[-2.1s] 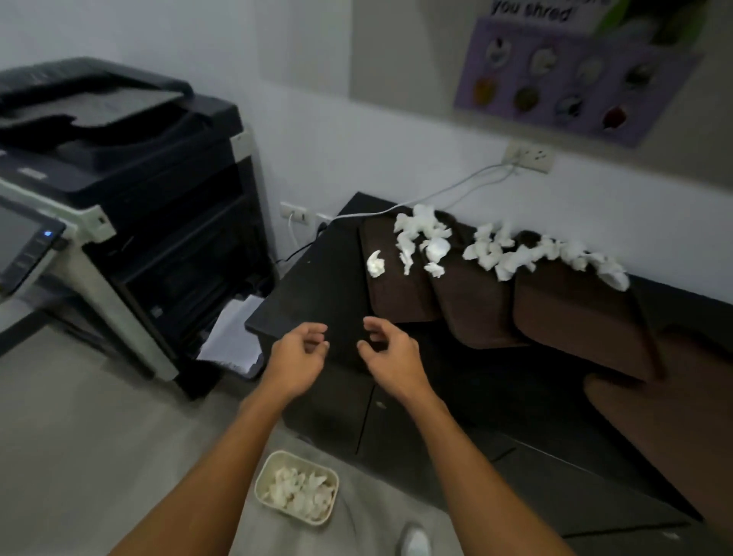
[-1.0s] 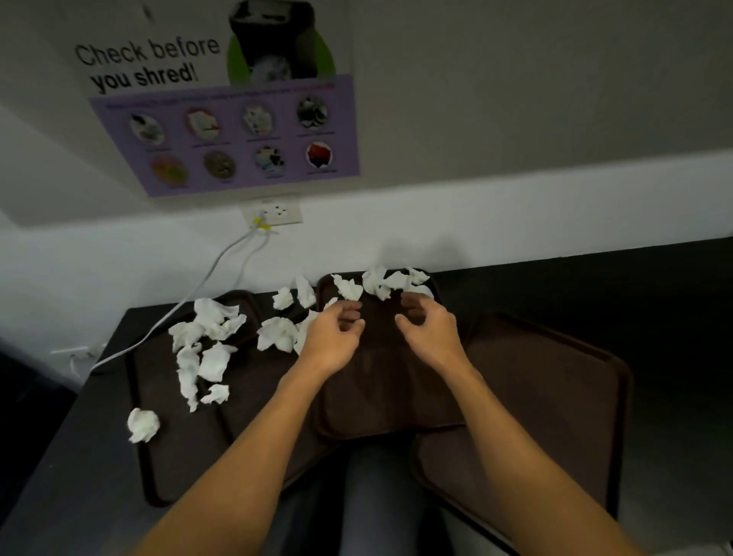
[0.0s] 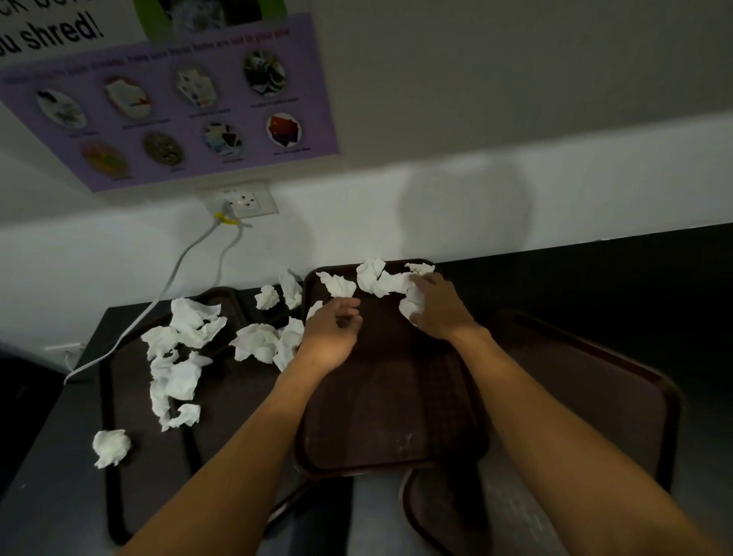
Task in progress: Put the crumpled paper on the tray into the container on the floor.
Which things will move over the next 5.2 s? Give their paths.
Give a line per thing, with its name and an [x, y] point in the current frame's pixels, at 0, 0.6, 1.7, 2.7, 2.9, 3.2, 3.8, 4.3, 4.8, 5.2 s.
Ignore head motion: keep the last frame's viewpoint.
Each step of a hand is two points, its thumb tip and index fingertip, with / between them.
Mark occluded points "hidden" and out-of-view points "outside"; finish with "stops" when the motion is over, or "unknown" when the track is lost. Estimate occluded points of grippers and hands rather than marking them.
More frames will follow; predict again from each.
crumpled white paper: [410, 303] [399, 317] [417, 326] [133, 546] outside outside outside outside hidden hidden
small crumpled white paper: [389, 283] [389, 283] [368, 322] outside outside outside outside outside outside hidden
left hand: [358, 316]/[358, 302] [361, 315]/[363, 301] [369, 329]/[369, 316] outside outside outside outside outside outside outside
right hand: [414, 316]/[412, 280] [403, 327]/[409, 317] [414, 336]/[420, 327] outside outside outside outside outside outside outside

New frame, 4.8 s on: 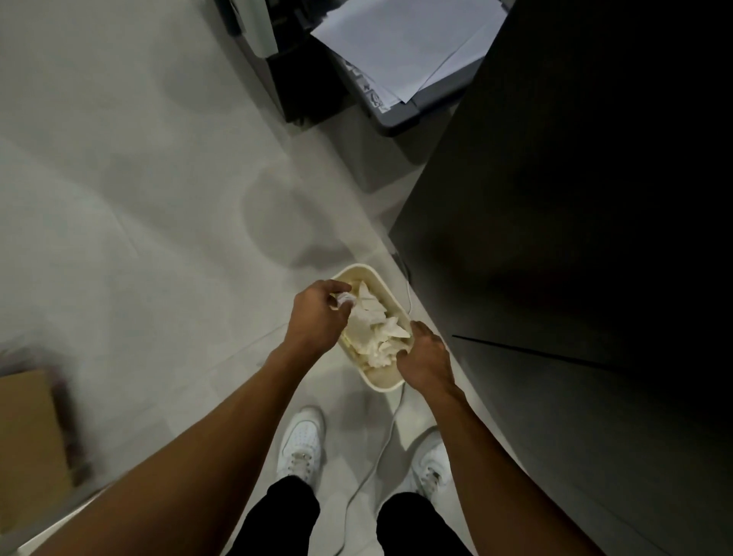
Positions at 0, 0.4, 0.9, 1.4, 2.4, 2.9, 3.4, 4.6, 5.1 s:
left hand: [352, 300]/[348, 288] [355, 331]/[351, 312] [394, 311]/[404, 288] unknown
right hand: [399, 354]/[408, 327] [407, 351]/[414, 327] [471, 354]/[484, 290] unknown

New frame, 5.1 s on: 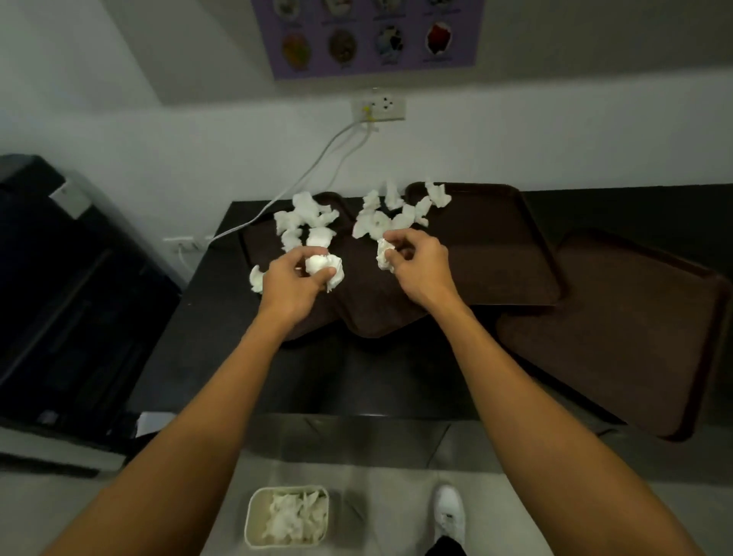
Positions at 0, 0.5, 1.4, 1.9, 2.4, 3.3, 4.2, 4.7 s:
small crumpled white paper: [385, 253] [252, 336] [199, 476] [240, 495] hidden hidden hidden hidden
crumpled white paper: [325, 268] [202, 355] [170, 506] [205, 531] [227, 549] hidden hidden hidden
left hand: [334, 270]/[327, 253] [199, 361]/[186, 343] [169, 502]/[159, 496] [207, 525]/[200, 522] [230, 543]/[224, 542] [242, 541]/[243, 536] [188, 436]/[186, 420] [319, 312]/[313, 291]
right hand: [391, 253]/[386, 238] [249, 336]/[243, 319] [199, 472]/[189, 466] [237, 494]/[234, 489] [289, 508]/[285, 493] [285, 505]/[279, 487] [226, 410]/[223, 381] [364, 306]/[364, 278]

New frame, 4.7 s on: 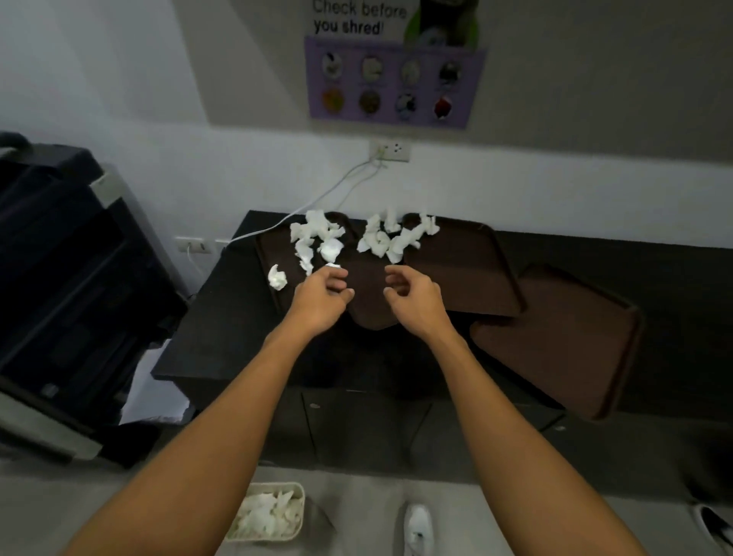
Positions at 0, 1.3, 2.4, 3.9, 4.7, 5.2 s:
crumpled white paper: [428, 224] [427, 218] [466, 227] [304, 294] [225, 455] [255, 483]
small crumpled white paper: [416, 234] [416, 234] [423, 240] [270, 309] [189, 486] [214, 510]
left hand: [352, 291]/[348, 276] [423, 217]/[418, 210] [419, 241]/[428, 235] [265, 307]/[263, 296] [184, 495]/[185, 481] [211, 517]/[209, 509]
right hand: [387, 289]/[387, 270] [431, 229]/[425, 216] [467, 236]/[465, 230] [306, 304]/[304, 295] [236, 462]/[227, 464] [260, 489]/[258, 485]

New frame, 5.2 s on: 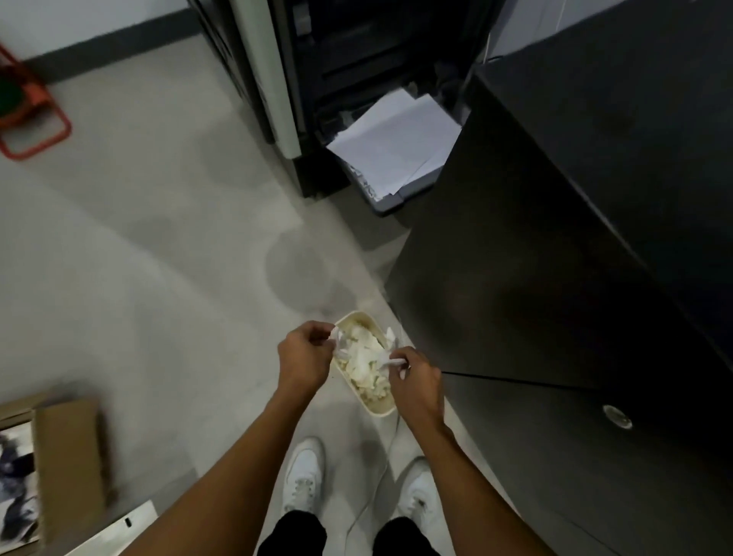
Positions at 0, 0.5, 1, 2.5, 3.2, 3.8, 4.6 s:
small crumpled white paper: [337, 338] [353, 345] hidden hidden hidden hidden hidden
left hand: [330, 343]/[335, 335] [355, 338]/[354, 339] [358, 385]/[353, 367] unknown
right hand: [390, 368]/[391, 360] [404, 392]/[408, 368] [399, 393]/[403, 376] unknown

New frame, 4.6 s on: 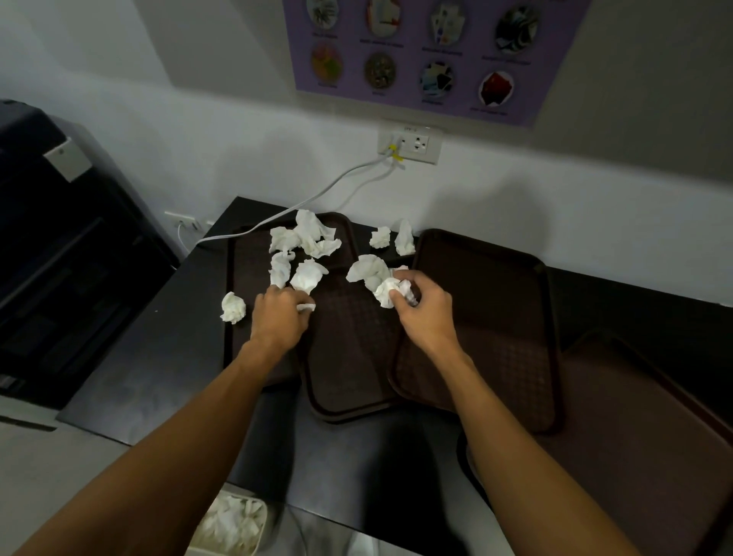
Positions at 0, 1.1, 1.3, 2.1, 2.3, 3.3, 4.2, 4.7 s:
crumpled white paper: [393, 291] [109, 446] [50, 507] [187, 520] [207, 515] hidden hidden hidden
small crumpled white paper: [306, 307] [52, 463] outside [123, 543] [154, 537] hidden hidden hidden
left hand: [306, 310]/[311, 306] [62, 457]/[68, 445] [8, 513]/[14, 501] [126, 539]/[129, 536] [157, 533]/[158, 531] [211, 541]/[210, 530] [59, 542]/[59, 523] [112, 446]/[114, 419]
right hand: [394, 292]/[395, 275] [114, 445]/[111, 435] [54, 508]/[49, 496] [194, 522]/[184, 515] [206, 521]/[203, 509] [245, 527]/[245, 508] [100, 532]/[116, 479] [167, 445]/[190, 391]

